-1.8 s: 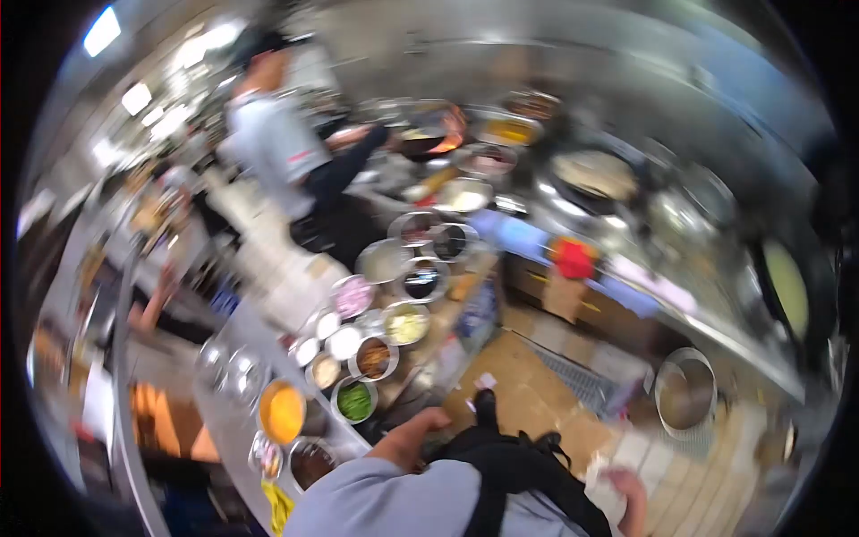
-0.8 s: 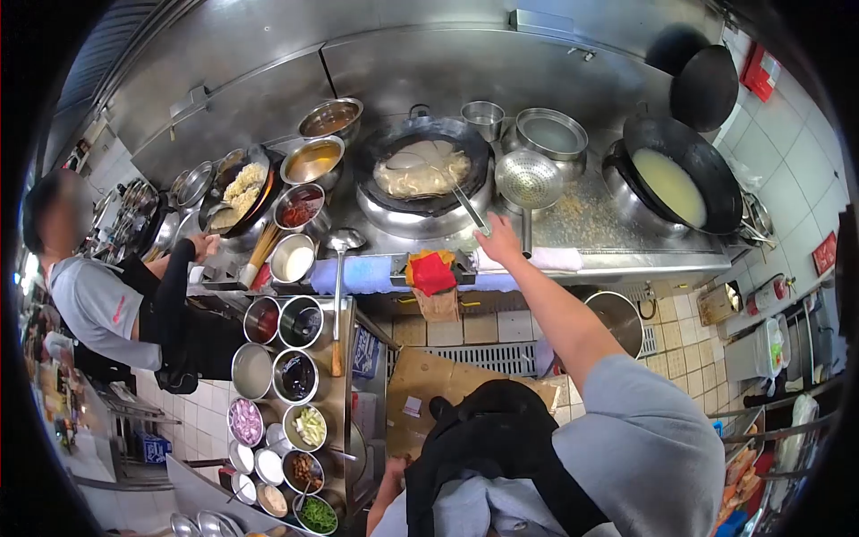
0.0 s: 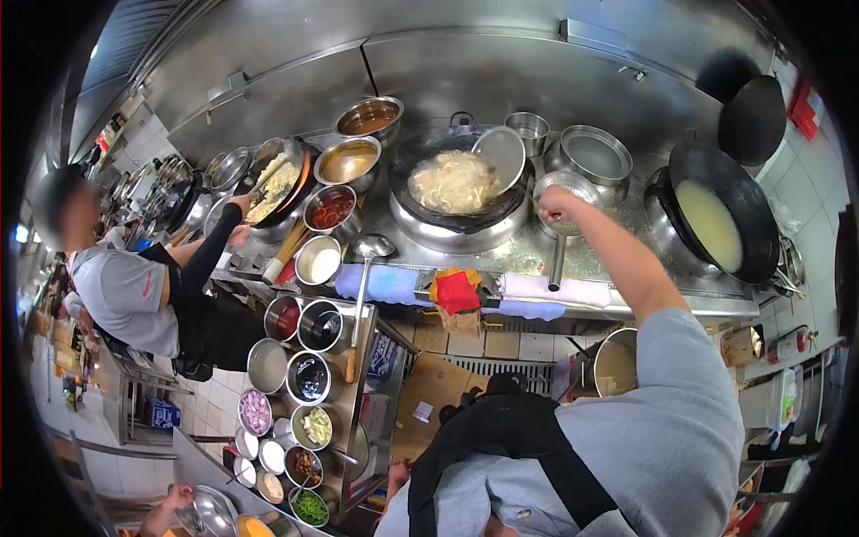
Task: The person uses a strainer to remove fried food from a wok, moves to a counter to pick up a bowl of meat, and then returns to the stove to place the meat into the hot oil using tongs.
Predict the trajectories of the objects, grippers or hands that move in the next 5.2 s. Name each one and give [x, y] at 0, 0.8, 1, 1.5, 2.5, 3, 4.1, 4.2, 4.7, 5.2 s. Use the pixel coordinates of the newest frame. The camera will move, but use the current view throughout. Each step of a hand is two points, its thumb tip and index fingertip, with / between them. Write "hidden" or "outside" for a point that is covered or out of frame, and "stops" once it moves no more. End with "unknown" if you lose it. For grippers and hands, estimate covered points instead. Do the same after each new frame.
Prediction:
wire mesh strainer: [499, 158] [489, 154] [495, 149] [476, 142] [577, 126] [501, 147] [455, 167] [471, 163] [496, 147] [514, 147]
left hand: [410, 463]/[410, 460] [399, 449]/[406, 450] [405, 451]/[407, 450] [402, 436]/[405, 439] [409, 433]/[412, 433] [408, 450]/[411, 453] [412, 462]/[418, 462] [412, 459]/[417, 459] [410, 446]/[413, 445] [411, 444]/[415, 444]
right hand: [539, 206]/[537, 209] [537, 209]/[537, 206] [542, 207]/[536, 197] [523, 213]/[521, 203] [627, 209]/[627, 200] [540, 211]/[545, 206] [520, 216]/[512, 213] [534, 214]/[526, 210] [549, 202]/[546, 196] [568, 224]/[566, 215]

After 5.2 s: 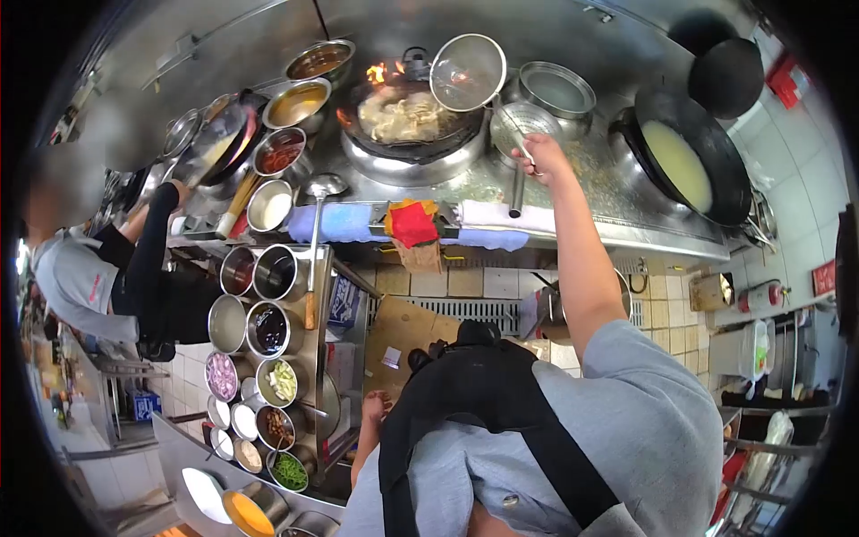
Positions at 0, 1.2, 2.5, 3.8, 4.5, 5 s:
wire mesh strainer: [468, 72] [499, 70] [416, 104] [427, 61] [412, 73] [442, 71]
right hand: [527, 144]/[525, 137] [603, 138]/[600, 123] [524, 135]/[506, 123] [485, 98]/[483, 91] [500, 116]/[493, 104] [521, 110]/[515, 105]

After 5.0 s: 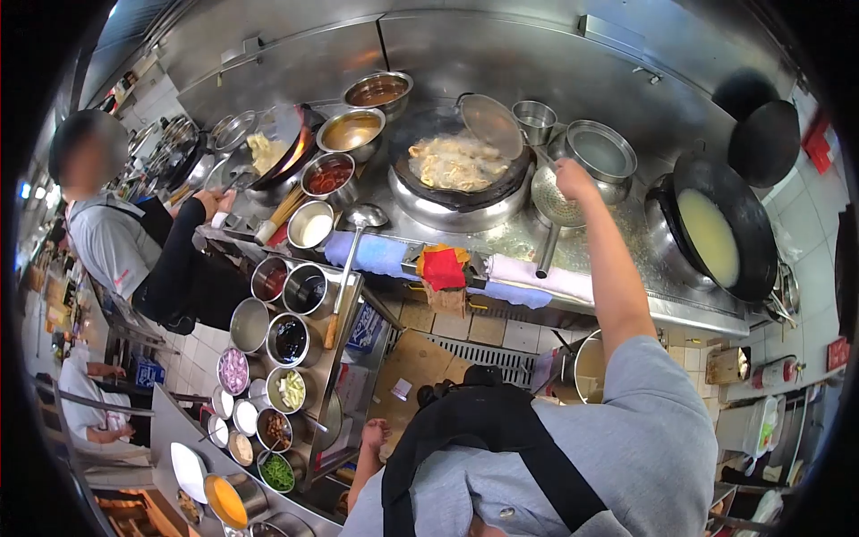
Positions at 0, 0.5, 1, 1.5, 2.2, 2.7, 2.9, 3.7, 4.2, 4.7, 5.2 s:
wire mesh strainer: [490, 126] [466, 152] [442, 147] [492, 126] [620, 172] [609, 152] [582, 129] [489, 146] [455, 150] [607, 159] [650, 188]
left hand: [382, 418]/[385, 422] [379, 438]/[384, 441] [373, 445]/[379, 449] [391, 438]/[389, 438] [402, 386]/[404, 387] [487, 325]/[480, 301] [492, 327]/[481, 310] [392, 476]/[394, 475] [417, 412]/[418, 410] [512, 314]/[513, 313] [559, 249]/[564, 261]
right hand: [560, 175]/[555, 169] [503, 200]/[499, 198] [480, 200]/[480, 201] [539, 196]/[538, 193] [630, 250]/[633, 243] [640, 243]/[643, 239] [636, 225]/[633, 218] [549, 186]/[544, 182] [517, 217]/[517, 213] [627, 260]/[625, 248] [663, 251]/[662, 247]

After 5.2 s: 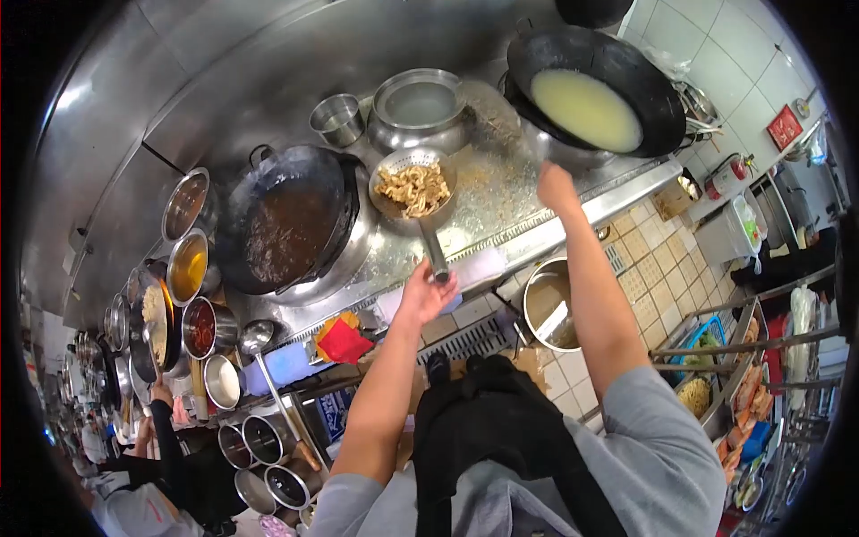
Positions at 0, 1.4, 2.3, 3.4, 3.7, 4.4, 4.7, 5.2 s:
wire mesh strainer: [490, 117] [482, 137] outside [720, 432] [626, 215] [405, 184] [412, 193] [407, 193]
perforated steel skimmer: [412, 187] [417, 204] [723, 458] [597, 322] [502, 210] [403, 193] [402, 179] [402, 179]
left hand: [429, 261]/[443, 268] [421, 293]/[419, 297] [652, 501]/[653, 501] [528, 412]/[545, 414] [482, 351]/[492, 340] [437, 268]/[441, 273] [468, 338]/[474, 339] [455, 492]/[456, 491]
right hand: [546, 177]/[543, 171] [508, 286]/[514, 266] outside [618, 499]/[619, 492] [610, 391]/[613, 374] [492, 294]/[491, 273] [480, 310]/[468, 279] [411, 398]/[400, 405]

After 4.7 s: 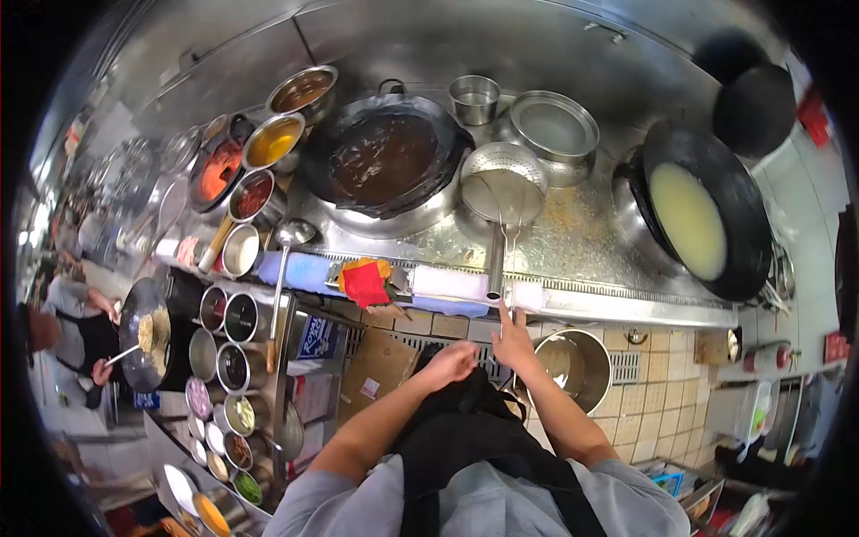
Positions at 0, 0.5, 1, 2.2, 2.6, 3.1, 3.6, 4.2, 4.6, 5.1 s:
left hand: [471, 347]/[476, 352] [367, 469]/[369, 468] outside/[320, 533] outside stops
right hand: [497, 330]/[504, 298] [391, 364]/[378, 364] [427, 403]/[430, 405] [367, 452]/[370, 447] [359, 419]/[360, 421] [384, 403]/[386, 404] [364, 427]/[364, 426] [371, 417]/[370, 418] [366, 423]/[368, 422] [373, 415]/[375, 415]

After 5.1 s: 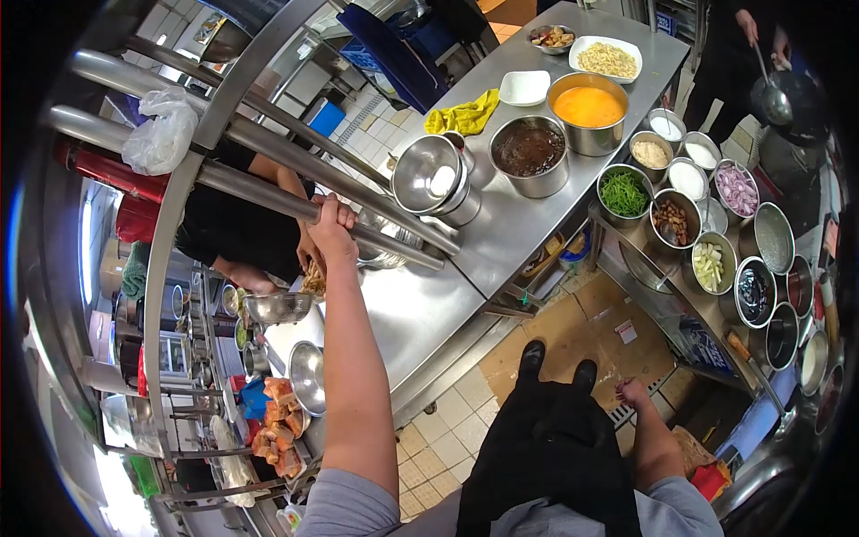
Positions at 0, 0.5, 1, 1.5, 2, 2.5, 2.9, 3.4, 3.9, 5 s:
steel ladle with wooden handle: hidden hidden hidden hidden [765, 390] [765, 390] [765, 390] [772, 397] [765, 475] hidden
left hand: [332, 195]/[330, 199] [331, 196]/[332, 199] [329, 196]/[334, 200] [330, 195]/[326, 201] [424, 257]/[411, 237] [595, 421]/[611, 413] [702, 406]/[717, 398] [745, 368]/[754, 359] [708, 497]/[715, 493] [638, 358]/[636, 352]
right hand: [618, 389]/[616, 389] [618, 383]/[614, 382] [616, 384]/[613, 386] [614, 383]/[612, 385] [635, 392]/[635, 396] [566, 465]/[560, 468] [529, 480]/[523, 478] [625, 492]/[622, 486] [698, 492]/[702, 481] unknown

